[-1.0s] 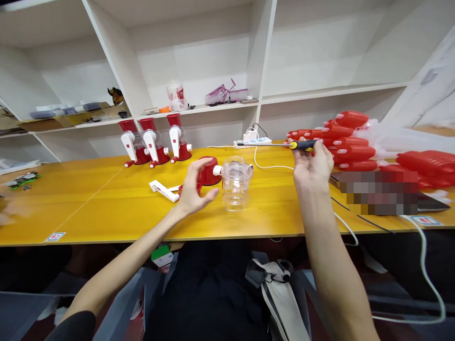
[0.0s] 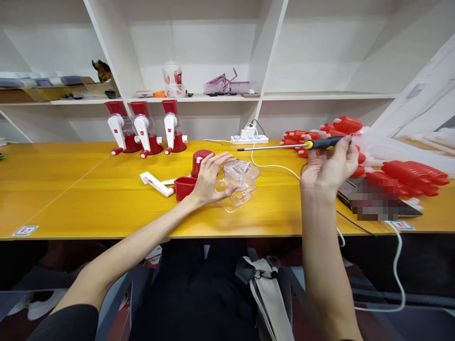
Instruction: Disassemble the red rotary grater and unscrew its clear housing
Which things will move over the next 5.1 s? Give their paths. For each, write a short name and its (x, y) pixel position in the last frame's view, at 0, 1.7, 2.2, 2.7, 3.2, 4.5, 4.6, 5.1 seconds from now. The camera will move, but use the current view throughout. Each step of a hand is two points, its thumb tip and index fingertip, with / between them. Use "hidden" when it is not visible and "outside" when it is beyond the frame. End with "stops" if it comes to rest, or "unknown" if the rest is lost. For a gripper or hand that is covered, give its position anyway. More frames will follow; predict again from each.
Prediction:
black and yellow screwdriver: (306, 145) hidden (333, 111) (332, 112) (335, 115) (356, 64) (327, 71) (304, 78)
left hand: (239, 190)/(232, 158) (241, 189)/(232, 158) (240, 188)/(230, 157) (241, 188)/(231, 158) (241, 189)/(233, 160) (240, 187)/(236, 166) (240, 187)/(236, 166) (241, 185)/(240, 168)

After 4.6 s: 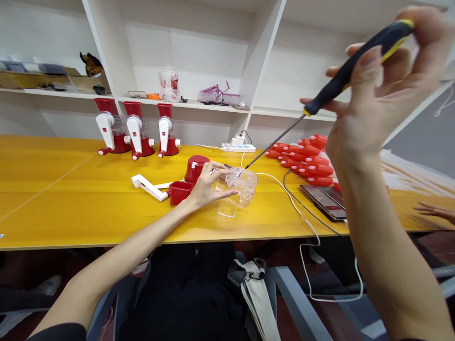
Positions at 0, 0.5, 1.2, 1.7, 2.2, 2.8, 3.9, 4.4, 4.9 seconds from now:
black and yellow screwdriver: (316, 103) (299, 106) (275, 105) (262, 105) (265, 103) (261, 103) (263, 106) stops
right hand: (381, 50)/(400, 23) (349, 50)/(361, 28) (296, 54)/(304, 29) (275, 61)/(280, 23) (275, 69)/(293, 27) (275, 67)/(288, 22) (286, 60)/(285, 23) (289, 63)/(284, 21) (292, 54)/(286, 27)

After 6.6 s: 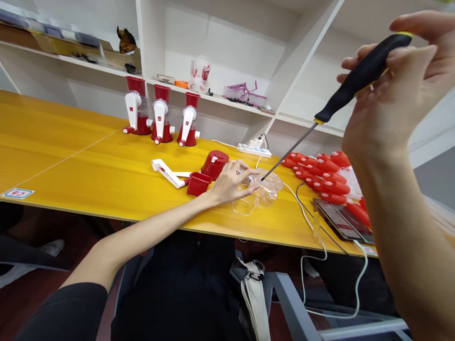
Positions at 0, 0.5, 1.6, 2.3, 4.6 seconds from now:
black and yellow screwdriver: (328, 112) (329, 113) hidden (326, 112) (384, 178)
clear plastic grater housing: (257, 191) (258, 191) (258, 191) (257, 191) (267, 190)
right hand: (392, 59)/(397, 34) (408, 55)/(396, 34) unknown

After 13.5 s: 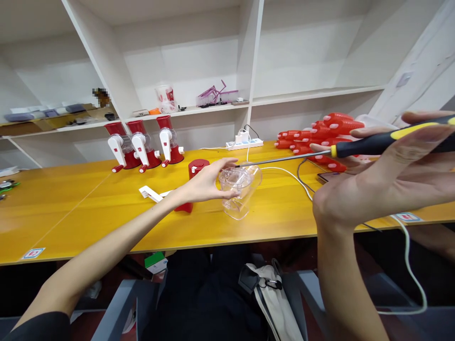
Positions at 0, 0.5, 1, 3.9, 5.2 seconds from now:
clear plastic grater housing: (240, 189) (235, 194) (241, 198) (231, 176) (239, 158)
left hand: (240, 197)/(241, 163) (240, 202)/(233, 164) (244, 205)/(235, 173) (235, 185)/(231, 169) (243, 169)/(229, 141)

